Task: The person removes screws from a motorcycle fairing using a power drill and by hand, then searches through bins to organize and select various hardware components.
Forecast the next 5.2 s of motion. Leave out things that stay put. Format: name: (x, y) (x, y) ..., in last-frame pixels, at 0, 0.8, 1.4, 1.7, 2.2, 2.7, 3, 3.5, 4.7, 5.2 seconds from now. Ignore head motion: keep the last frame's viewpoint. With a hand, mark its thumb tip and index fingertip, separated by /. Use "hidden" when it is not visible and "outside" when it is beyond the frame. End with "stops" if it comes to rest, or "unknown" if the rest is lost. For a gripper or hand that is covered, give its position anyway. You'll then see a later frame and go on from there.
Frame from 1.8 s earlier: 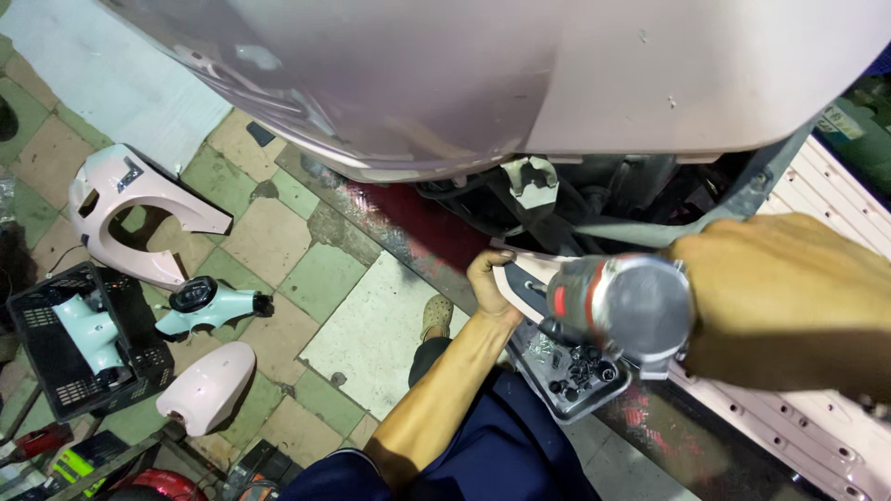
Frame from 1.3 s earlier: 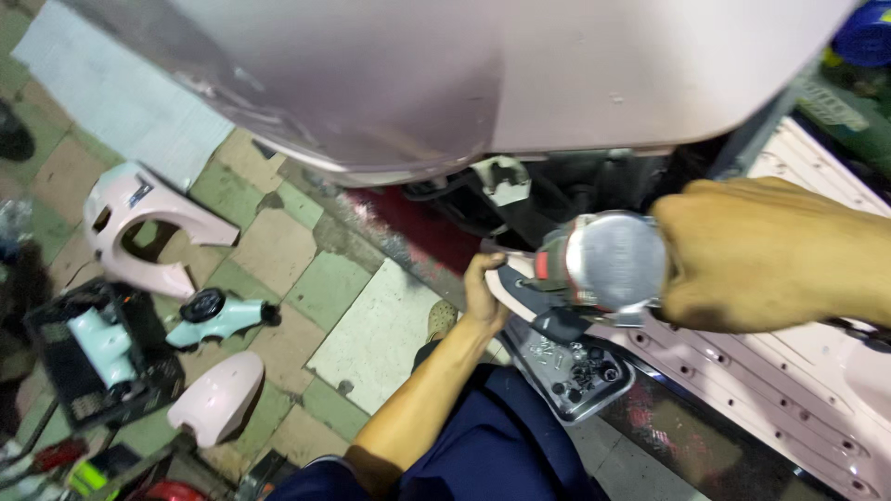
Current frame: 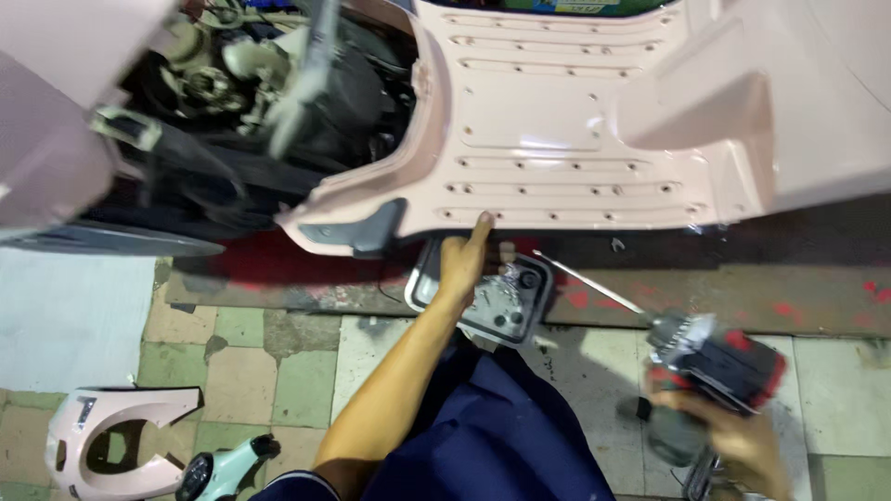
grey and red cordless drill: (703, 369) (597, 281) (584, 262) (603, 294) stops
left hand: (485, 211)/(504, 241) (502, 242)/(509, 226) (554, 227)/(559, 220) (601, 226)/(599, 237) (613, 228)/(613, 240) (633, 251)/(621, 269) (650, 195)/(658, 173) (652, 195)/(649, 174) (592, 244)/(620, 206) (456, 258)/(460, 207)
right hand: (666, 398)/(662, 362) (604, 323)/(624, 306) (596, 262)/(604, 240) (642, 211)/(625, 214) (666, 215)/(654, 234) (690, 240)/(656, 248) (643, 231)/(623, 208) (645, 187)/(631, 164) (649, 220)/(649, 223) (519, 302)/(513, 291)

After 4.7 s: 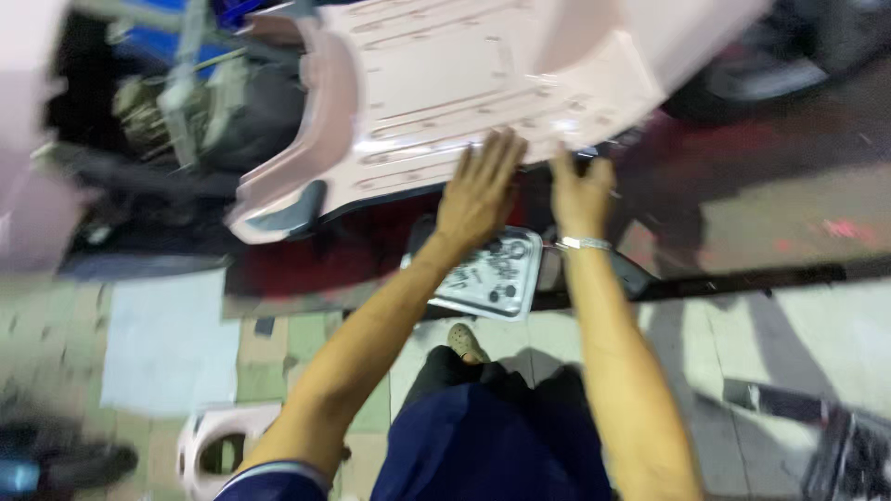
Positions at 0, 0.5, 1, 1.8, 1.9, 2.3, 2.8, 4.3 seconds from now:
left hand: (508, 184)/(513, 134) (378, 229)/(353, 175) (416, 361)/(421, 349) (394, 335)/(397, 322) (385, 343)/(388, 334) (332, 374)/(335, 366) (150, 410)/(158, 405) (4, 164)/(16, 165)
right hand: (562, 143)/(576, 149) (459, 264)/(459, 255) (432, 310)/(437, 298) (427, 339)/(432, 333) (421, 338)/(428, 333) (346, 358)/(354, 351) (177, 395)/(190, 389) (21, 148)/(35, 149)

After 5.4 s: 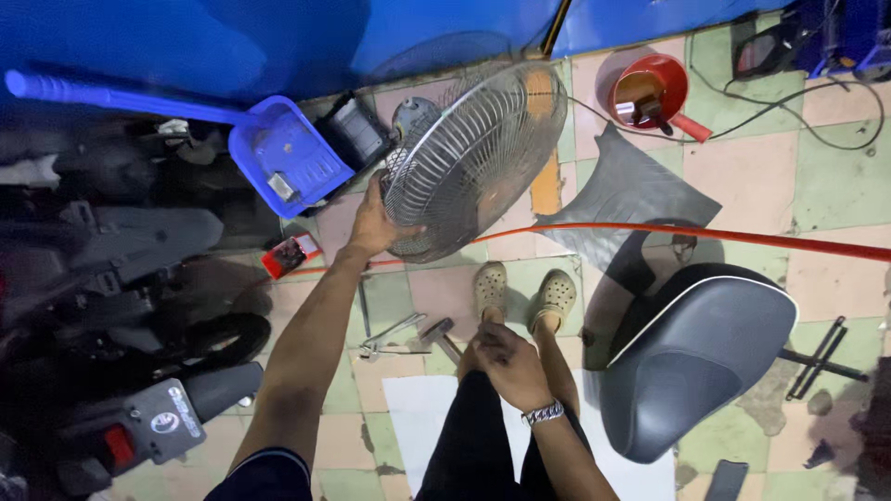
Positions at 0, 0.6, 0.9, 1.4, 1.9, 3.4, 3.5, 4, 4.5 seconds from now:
metal floor fan: (473, 160) (500, 205) (593, 269) hidden hidden hidden hidden hidden hidden
left hand: (423, 235)/(379, 169) (458, 278)/(430, 244) (644, 410)/(654, 386) outside outside outside outside outside outside
right hand: (480, 352)/(480, 333) (569, 391)/(575, 367) (764, 476)/(767, 440) outside outside outside outside outside outside

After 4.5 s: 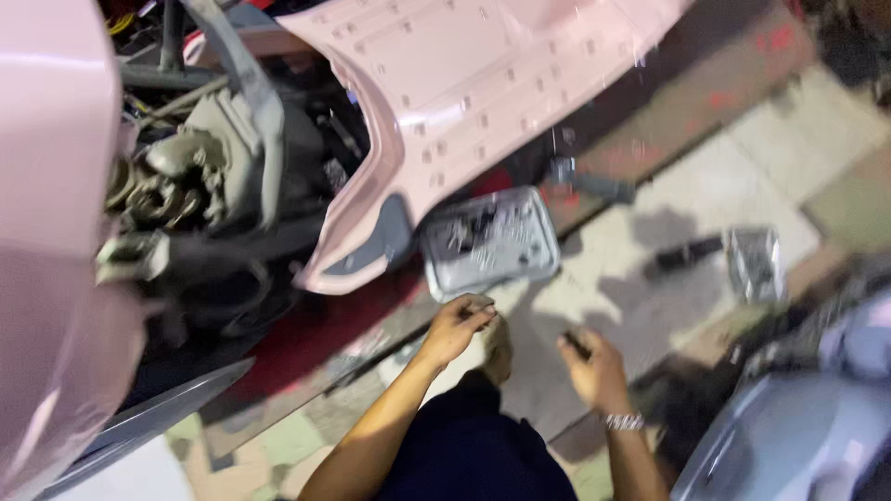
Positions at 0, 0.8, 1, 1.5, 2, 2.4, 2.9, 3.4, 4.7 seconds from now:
grey and red cordless drill: (585, 181) (621, 187) (616, 187) (635, 211) (665, 232) (666, 227) (705, 209) (687, 194) (521, 62)
small silver bolt: hidden hidden hidden hidden hidden hidden (536, 205) (503, 189) (434, 124)
left hand: (493, 306)/(493, 303) (451, 166)/(468, 177) (457, 172)/(466, 185) (494, 258)/(488, 259) (502, 227)/(504, 231) (496, 230)/(491, 223) (507, 211)/(514, 209) (486, 186)/(503, 187) (454, 136)/(428, 135)
right hand: (556, 348)/(566, 336) (566, 196)/(574, 174) (568, 187)/(574, 169) (630, 234)/(623, 232) (667, 248)/(663, 243) (675, 249)/(670, 244) (682, 235)/(673, 224) (655, 220)/(645, 205) (560, 65)/(551, 45)

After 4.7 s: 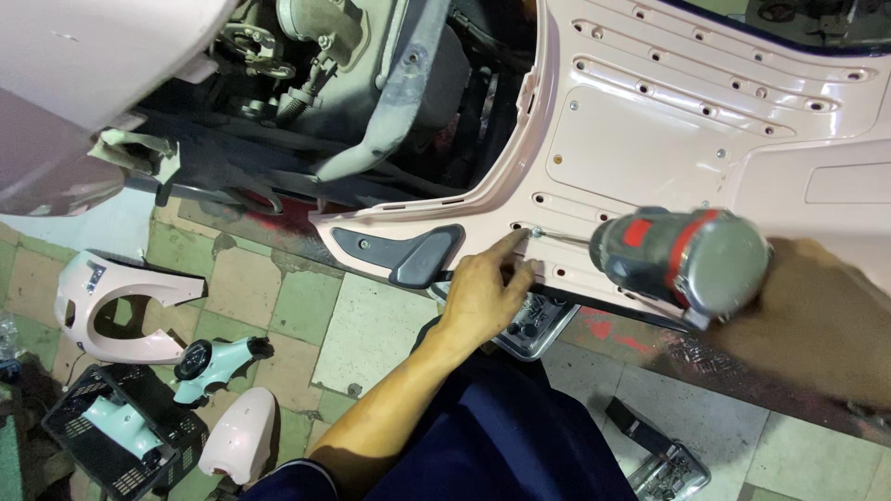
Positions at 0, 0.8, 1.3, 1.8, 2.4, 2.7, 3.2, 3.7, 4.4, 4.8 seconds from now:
grey and red cordless drill: (675, 257) (713, 232) (780, 462) (652, 443) (645, 436) (620, 437) (605, 440) (603, 444) (602, 453) (604, 457)
small silver bolt: (536, 231) (545, 232) (556, 246) hidden hidden hidden hidden hidden hidden hidden
left hand: (537, 264)/(523, 228) (548, 242)/(529, 240) (561, 261)/(540, 245) (522, 360)/(528, 349) (475, 341)/(475, 338) (481, 340)/(483, 340) (478, 330)/(474, 325) (488, 309)/(488, 294) (490, 305)/(491, 288) (495, 303)/(490, 285)
right hand: (688, 334)/(711, 296) (728, 315)/(713, 279) outside/(731, 470) (618, 471)/(643, 500) (627, 474)/(637, 482) (599, 472)/(629, 494) (591, 474)/(597, 473) (588, 480)/(596, 462) (587, 485)/(596, 470) (590, 490)/(598, 471)

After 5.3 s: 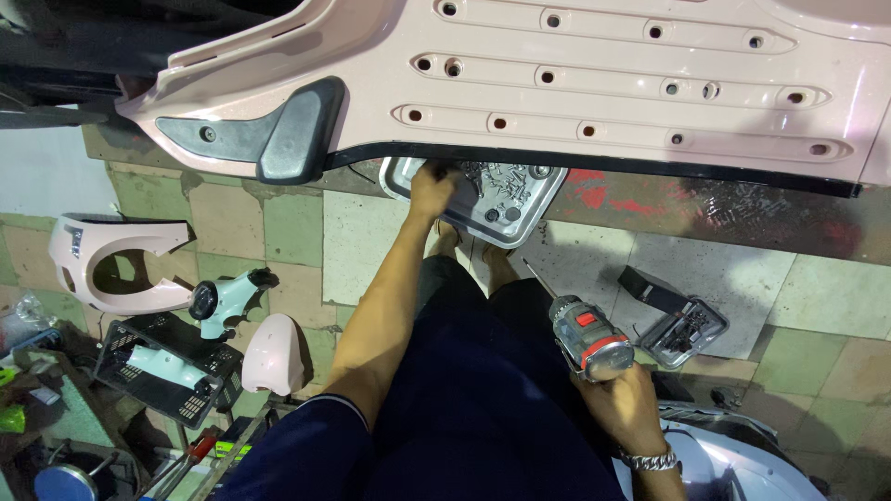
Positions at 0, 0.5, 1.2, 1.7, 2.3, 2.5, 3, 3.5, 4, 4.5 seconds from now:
grey and red cordless drill: (590, 337) (597, 337) (598, 334) (598, 238) (602, 201) (606, 203) (603, 205) (614, 199) (602, 224) hidden
small silver bolt: hidden hidden hidden hidden (453, 71) (463, 45) (460, 49) (451, 76) (393, 260) (59, 369)
left hand: (456, 175)/(454, 170) (469, 183)/(467, 175) (511, 174)/(512, 168) (518, 188)/(517, 171) (451, 103)/(453, 70) (442, 71)/(458, 30) (455, 63)/(449, 37) (450, 98)/(441, 72) (394, 260)/(411, 269) (55, 384)/(60, 358)
right hand: (574, 376)/(582, 365) (576, 374)/(589, 362) (577, 366)/(589, 370) (587, 270)/(615, 248) (588, 209)/(634, 182) (589, 209)/(631, 183) (585, 209)/(628, 186) (591, 213)/(640, 180) (506, 267)/(500, 250) (179, 333)/(165, 321)

